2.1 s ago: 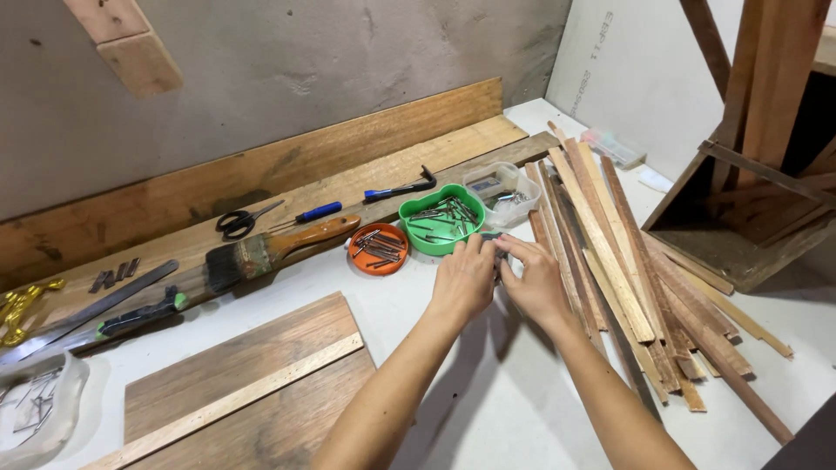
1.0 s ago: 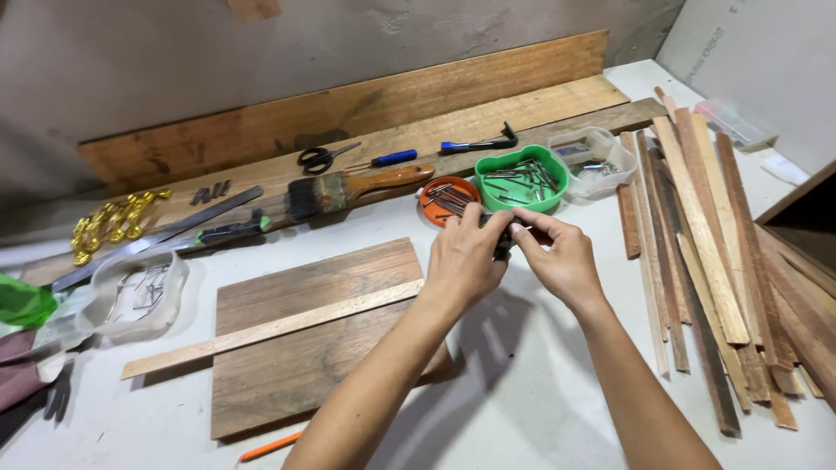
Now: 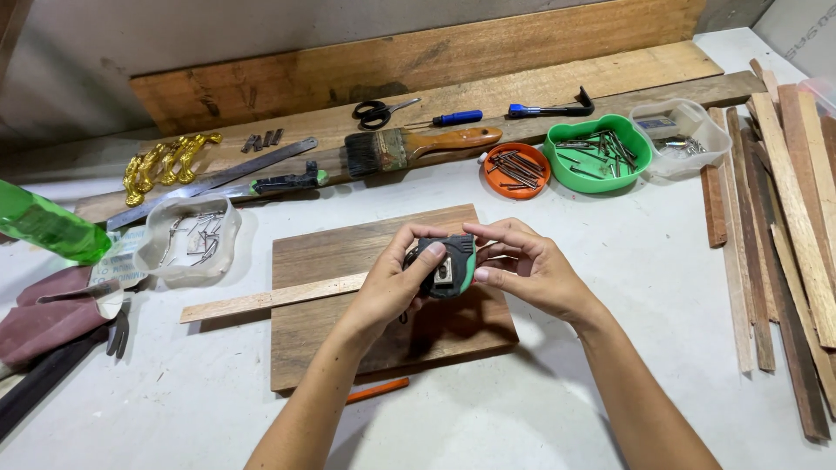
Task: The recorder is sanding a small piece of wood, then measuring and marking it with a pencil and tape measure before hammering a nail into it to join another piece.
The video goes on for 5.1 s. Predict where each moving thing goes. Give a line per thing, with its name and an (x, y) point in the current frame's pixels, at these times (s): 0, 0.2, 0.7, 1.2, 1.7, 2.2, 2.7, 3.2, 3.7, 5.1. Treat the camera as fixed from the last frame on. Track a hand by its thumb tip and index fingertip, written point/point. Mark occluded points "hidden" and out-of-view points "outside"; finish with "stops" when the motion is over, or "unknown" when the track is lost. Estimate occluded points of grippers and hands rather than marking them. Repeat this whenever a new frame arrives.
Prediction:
black and green tape measure: (447, 265) (446, 269) (429, 281) (386, 333) (403, 308) (451, 282) (459, 271) (446, 266) (435, 268) (428, 263)
orange pencil: (370, 393) (370, 393) (370, 393) (371, 386) (391, 378) (443, 263) (450, 243) (413, 241) (393, 244) (378, 272)
left hand: (441, 246)/(444, 239) (443, 260)/(444, 246) (422, 288)/(408, 250) (377, 394)/(361, 388) (387, 380)/(383, 375) (457, 293)/(436, 265) (459, 295)/(450, 255) (449, 271)/(447, 231) (422, 252)/(427, 240) (407, 289)/(423, 256)
right hand: (477, 278)/(464, 231) (472, 296)/(462, 234) (452, 304)/(451, 252) (409, 356)/(404, 300) (422, 326)/(426, 277) (475, 279)/(478, 264) (493, 257)/(479, 270) (484, 276)/(471, 244) (472, 252)/(465, 243) (462, 262)/(463, 257)

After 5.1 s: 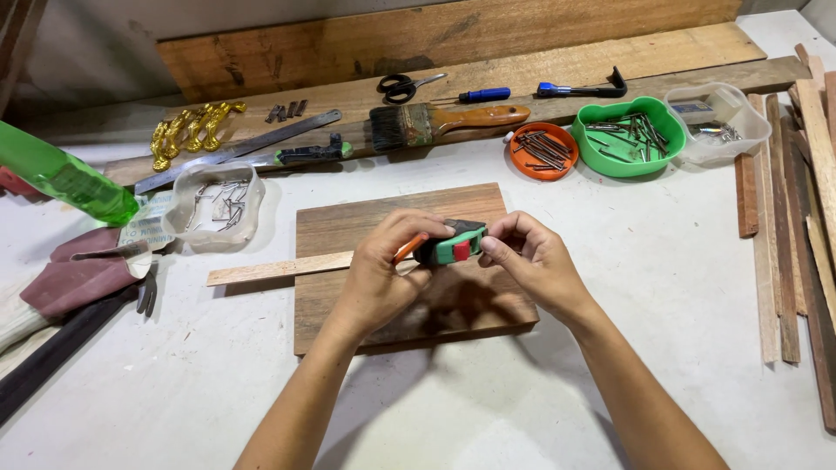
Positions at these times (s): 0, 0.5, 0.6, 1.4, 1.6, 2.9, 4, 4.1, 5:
black and green tape measure: (453, 244) (446, 252) (427, 248) (448, 229) (446, 227) (460, 233) (411, 240) (403, 241) (386, 247)
orange pencil: (406, 249) (421, 270) (406, 264) (437, 241) (439, 238) (454, 244) (407, 248) (397, 251) (376, 255)
long pale wood strip: (342, 261) (342, 261) (342, 261) (342, 261) (342, 261) (373, 243) (314, 260) (308, 263) (285, 270)
left hand: (430, 269)/(450, 236) (438, 277)/(450, 238) (414, 274)/(431, 236) (457, 247)/(457, 209) (451, 244)/(452, 206) (447, 255)/(464, 214) (398, 260)/(417, 218) (389, 263)/(408, 220) (371, 270)/(390, 225)
right hand: (487, 244)/(487, 240) (500, 243)/(503, 249) (522, 232)/(521, 235) (521, 229)/(514, 226) (513, 227)/(508, 223) (522, 233)/(519, 228) (520, 237)/(505, 231) (520, 234)/(504, 232) (467, 267)/(464, 232)

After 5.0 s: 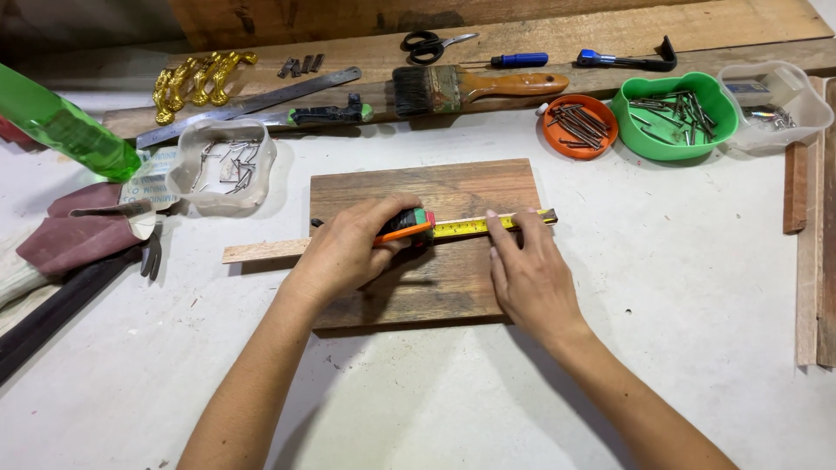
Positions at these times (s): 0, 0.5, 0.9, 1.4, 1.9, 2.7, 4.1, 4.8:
black and green tape measure: (408, 225) (409, 225) (393, 229) (377, 231) (373, 232) (372, 234) (358, 233) (375, 230)
orange pencil: (397, 234) (397, 233) (379, 233) (366, 234) (367, 229) (362, 228) (368, 165) (363, 173)
long pale wood strip: (300, 247) (299, 248) (278, 254) (260, 254) (412, 233) stops
left hand: (391, 249)/(415, 202) (396, 249)/(415, 201) (382, 249)/(400, 205) (363, 252)/(385, 207) (358, 250)/(384, 208) (358, 258)/(377, 212) (391, 202)/(384, 192) (388, 207)/(381, 200)
right hand: (493, 251)/(492, 213) (439, 279)/(446, 226) (440, 276)/(442, 229) (432, 278)/(421, 232) (428, 279)/(420, 232) (410, 287)/(403, 227) (398, 286)/(392, 222) (392, 290)/(399, 223)

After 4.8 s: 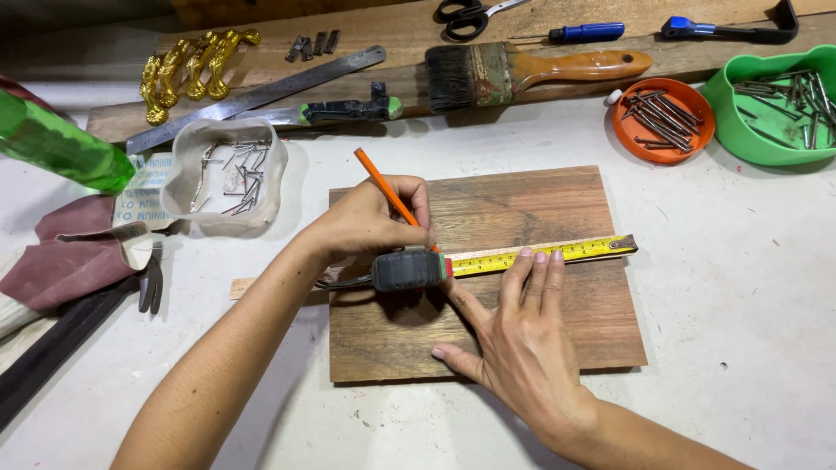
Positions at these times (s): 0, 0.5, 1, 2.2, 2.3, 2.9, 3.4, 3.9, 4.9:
black and green tape measure: (410, 270) (403, 271) (400, 279) (407, 273) (408, 268) (464, 252) (480, 253) (594, 222) (733, 187)
orange pencil: (395, 198) (396, 200) (401, 211) (372, 311) (373, 311) (430, 309) (448, 308) (588, 262) (774, 223)
left hand: (426, 240)/(418, 231) (430, 245)/(419, 233) (434, 257)/(420, 241) (411, 327)/(433, 275) (411, 334)/(437, 279) (479, 323)/(499, 280) (513, 328)/(525, 280) (676, 283)/(644, 245) (785, 204)/(807, 166)
right hand: (433, 347)/(440, 260) (432, 353)/(437, 262) (435, 361)/(445, 263) (464, 332)/(458, 268) (512, 297)/(492, 251) (541, 291)/(531, 270) (558, 299)/(558, 257) (633, 346)/(709, 267) (771, 243)/(834, 166)

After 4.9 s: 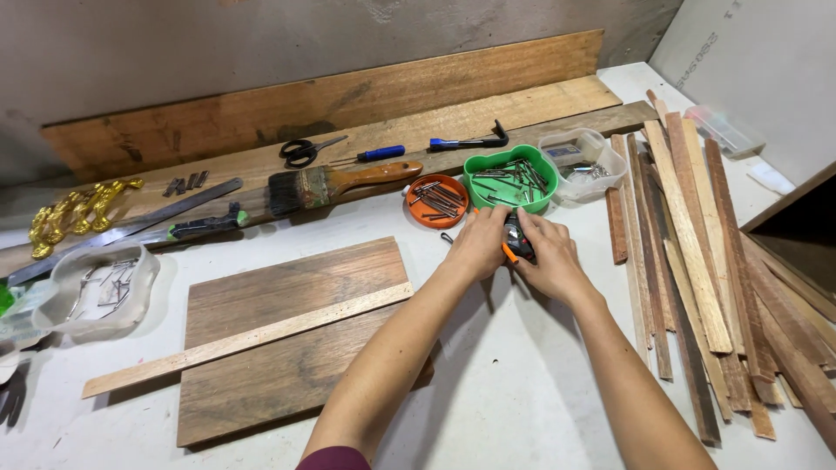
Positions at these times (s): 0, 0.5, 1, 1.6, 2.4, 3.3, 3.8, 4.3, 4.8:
orange pencil: (507, 249) (401, 215) (208, 301) (45, 389) (41, 400) (81, 367) stops
left hand: (504, 236)/(506, 211) (407, 232)/(404, 212) (167, 326)/(171, 313) outside outside outside outside outside outside
right hand: (516, 264)/(521, 209) (430, 245)/(419, 228) (219, 330)/(185, 310) (39, 409)/outside (16, 440)/outside outside outside outside outside

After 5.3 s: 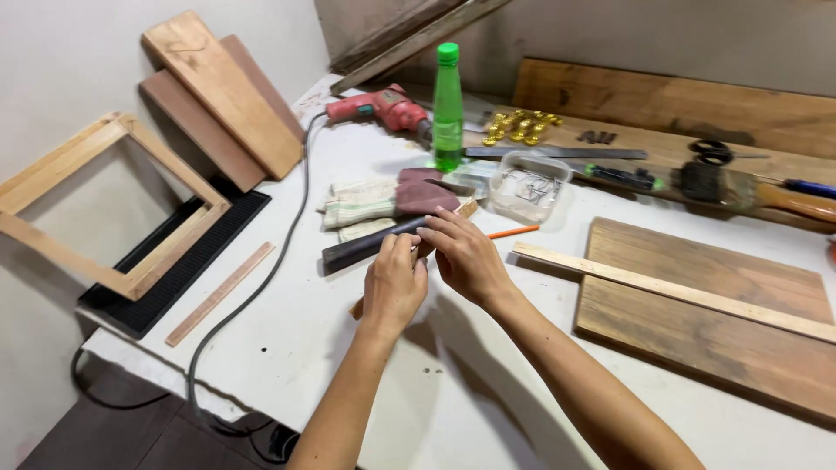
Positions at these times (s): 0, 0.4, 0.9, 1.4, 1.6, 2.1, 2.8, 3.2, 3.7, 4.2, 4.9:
short pale wood strip: (421, 255) (554, 275) (706, 338) (770, 371) (778, 364) (747, 326) (716, 310) (717, 332) (714, 338) (709, 345) (713, 349)
left hand: (420, 260)/(416, 240) (544, 275)/(542, 265) (677, 334)/(662, 329) (756, 363)/(736, 353) (767, 360)/(743, 345) (738, 330)/(718, 294) (703, 313)/(683, 280) (706, 332)/(689, 302) (702, 338)/(692, 307) stops
right hand: (440, 248)/(423, 231) (564, 271)/(551, 259) (683, 332)/(680, 314) (769, 362)/(760, 338) (779, 358)/(774, 335) (765, 339)/(771, 322) (744, 329)/(748, 308) (722, 316)/(723, 294) (720, 299)/(720, 281) stops

